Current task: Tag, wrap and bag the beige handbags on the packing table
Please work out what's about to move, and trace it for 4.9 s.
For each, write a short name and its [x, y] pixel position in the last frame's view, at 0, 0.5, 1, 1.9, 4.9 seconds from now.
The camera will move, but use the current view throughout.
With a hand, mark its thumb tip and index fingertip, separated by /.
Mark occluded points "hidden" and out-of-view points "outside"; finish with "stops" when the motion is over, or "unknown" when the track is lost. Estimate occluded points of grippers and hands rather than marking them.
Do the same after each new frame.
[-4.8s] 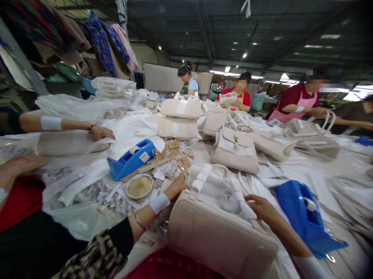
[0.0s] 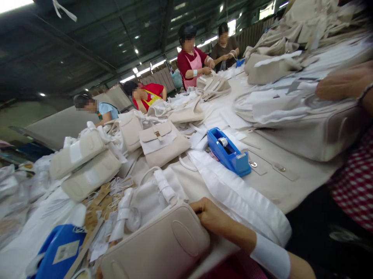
beige handbag with wrapped straps: [154, 236] [157, 241] [190, 221] [190, 224] [187, 203]
right hand: [191, 220]/[182, 228] [179, 219]/[176, 191] [181, 219]/[181, 209] [157, 217]/[148, 219] [98, 188]/[103, 184]

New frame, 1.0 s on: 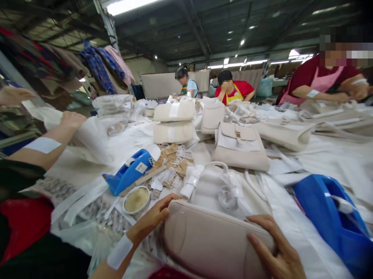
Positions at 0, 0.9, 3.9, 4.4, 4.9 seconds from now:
beige handbag with wrapped straps: [216, 226] [213, 228] [217, 209] stops
brown hang tag with string: hidden hidden [174, 147] [174, 147] [187, 131]
left hand: [174, 208]/[181, 205] [183, 201]/[182, 203] unknown
right hand: [250, 234]/[249, 223] [225, 208]/[215, 201] [175, 143]/[177, 142] [173, 147]/[175, 145] [188, 124]/[191, 126]

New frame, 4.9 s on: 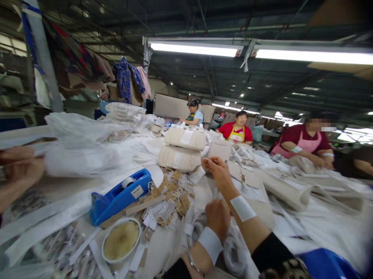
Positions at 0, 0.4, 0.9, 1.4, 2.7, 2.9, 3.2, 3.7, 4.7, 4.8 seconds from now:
brown hang tag with string: [204, 166] [261, 201] [254, 211] [244, 210] [242, 207] [244, 207] [248, 218] [248, 219] [261, 218] [262, 218]
left hand: [228, 206]/[228, 207] [228, 195]/[231, 199] [257, 213]/[254, 214] [247, 202]/[247, 205] [239, 189]/[235, 198] [243, 191]/[239, 200] [252, 200]/[251, 208] [244, 194]/[242, 201] [226, 184]/[223, 192] [224, 184]/[221, 192]
right hand: [208, 159]/[209, 161] [276, 185]/[273, 187] [264, 194]/[264, 198] [248, 211]/[250, 213] [257, 206]/[253, 202] [256, 213]/[246, 206] [253, 213]/[242, 206] [255, 214]/[248, 209] [249, 200]/[250, 203] [249, 200]/[250, 203]

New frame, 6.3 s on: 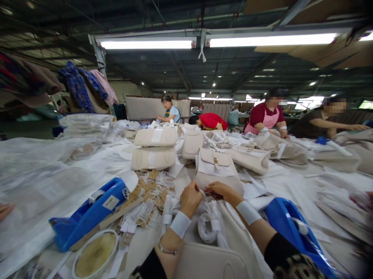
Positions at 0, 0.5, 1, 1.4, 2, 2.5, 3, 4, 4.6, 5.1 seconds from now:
brown hang tag with string: [210, 192] [207, 186] [200, 187] [200, 185] [216, 188] [201, 194] [204, 194] [203, 194] [202, 194] hidden
long white wrapping strip: [269, 257] [269, 257] [269, 257] [269, 257] [269, 257] [269, 257] [269, 257] [269, 257] [257, 259] [196, 268]
left hand: [198, 194]/[200, 192] [197, 185]/[195, 182] [194, 181]/[190, 173] [201, 183]/[201, 183] [207, 196]/[211, 196] [197, 195]/[202, 196] [198, 195]/[202, 196] [198, 196]/[202, 196] [197, 194]/[201, 195] [226, 209]/[230, 201]
right hand: [203, 186]/[203, 190] [209, 188]/[207, 183] [200, 189]/[205, 192] [201, 191]/[204, 188] [213, 190]/[211, 191] [228, 213]/[225, 209] [271, 219]/[267, 222] [252, 207]/[257, 206] [263, 206]/[265, 206] [230, 223]/[227, 214]

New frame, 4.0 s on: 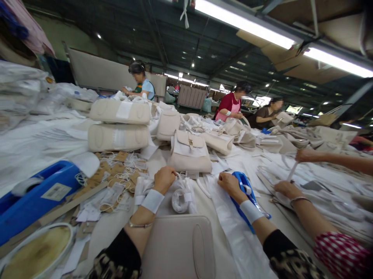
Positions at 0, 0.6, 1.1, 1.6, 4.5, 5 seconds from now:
long white wrapping strip: [233, 225] [231, 217] [210, 213] [226, 222] [229, 232] [229, 232]
left hand: [172, 176]/[176, 176] [171, 174]/[175, 175] [198, 185]/[203, 178] [187, 176]/[199, 173] [164, 172]/[161, 170] [166, 168]/[162, 165]
right hand: [217, 181]/[220, 180] [225, 179]/[227, 179] [205, 195]/[202, 188] [251, 237]/[245, 228] unknown

